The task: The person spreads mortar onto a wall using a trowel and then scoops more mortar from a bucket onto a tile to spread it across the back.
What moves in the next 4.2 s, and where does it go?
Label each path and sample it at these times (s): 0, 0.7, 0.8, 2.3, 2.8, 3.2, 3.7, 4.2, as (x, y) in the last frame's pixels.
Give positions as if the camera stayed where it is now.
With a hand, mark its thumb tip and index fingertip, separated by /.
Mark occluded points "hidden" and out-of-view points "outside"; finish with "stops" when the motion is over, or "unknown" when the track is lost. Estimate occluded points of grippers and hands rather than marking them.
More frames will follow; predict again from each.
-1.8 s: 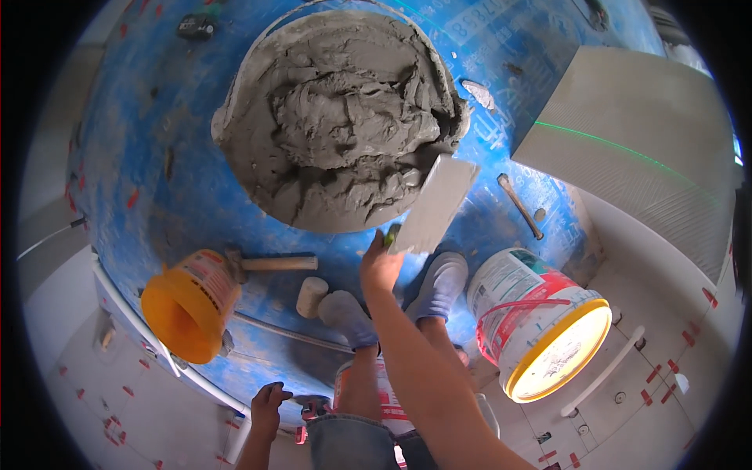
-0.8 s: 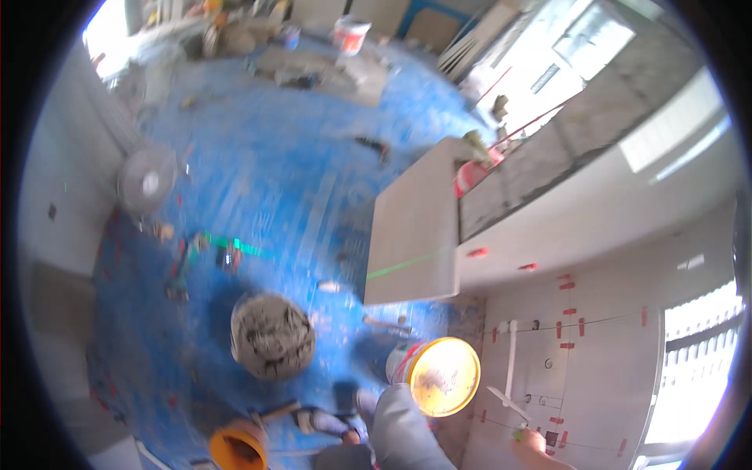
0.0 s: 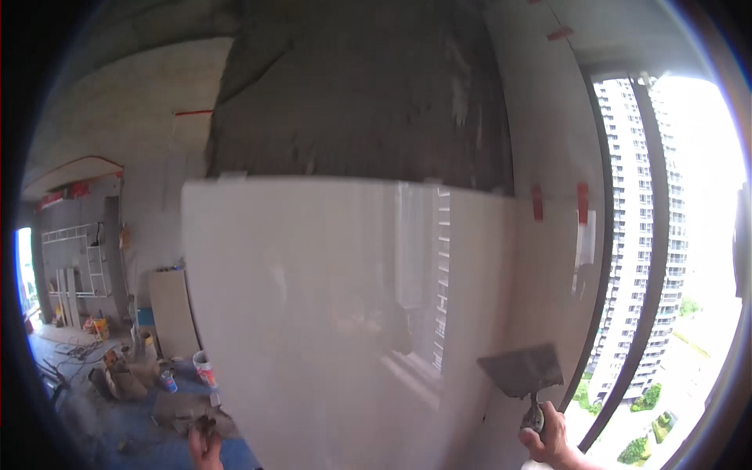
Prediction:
rectangular trowel with green handle: (524, 378) (477, 150) (458, 130) (316, 153) (436, 48) (468, 93) (493, 133) (454, 71)
left hand: (217, 441)/(210, 429) outside outside outside (204, 448)/(193, 442) (222, 426)/(211, 419) (210, 430)/(199, 422) (183, 390)/(173, 381)
right hand: (516, 436)/(532, 420) (502, 189)/(494, 207) (461, 168)/(462, 185) (374, 190)/(400, 161) (448, 85)/(470, 92) (499, 109)/(490, 137) (509, 149)/(501, 183) (468, 85)/(448, 108)

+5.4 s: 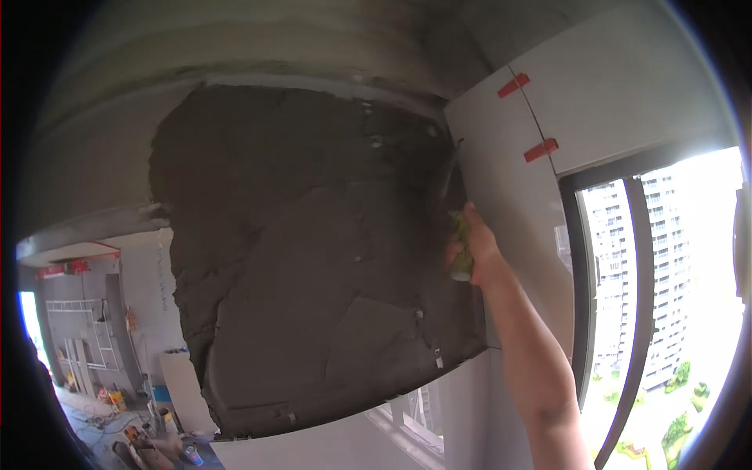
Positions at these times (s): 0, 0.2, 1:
rectangular trowel with green handle: (452, 202) (424, 159) (195, 383)
right hand: (467, 206)/(455, 228) (442, 157)/(433, 182) (256, 413)/(250, 458)

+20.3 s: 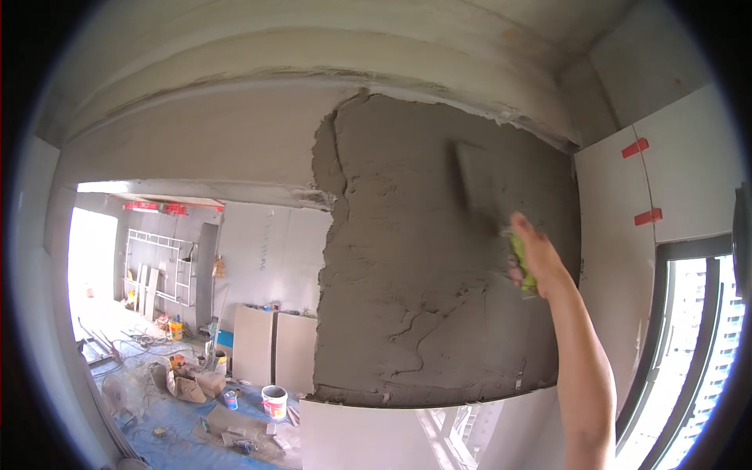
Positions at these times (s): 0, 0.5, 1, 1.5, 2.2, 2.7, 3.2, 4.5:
rectangular trowel with green handle: (491, 200) (410, 329) (546, 288) outside (443, 419) (405, 396) (434, 372) (527, 399)
right hand: (520, 212)/(508, 244) (454, 356)/(476, 346) (549, 331)/(531, 345) outside outside/(513, 465) (446, 447)/(480, 438) (473, 432)/(503, 418) (548, 448)/(566, 429)

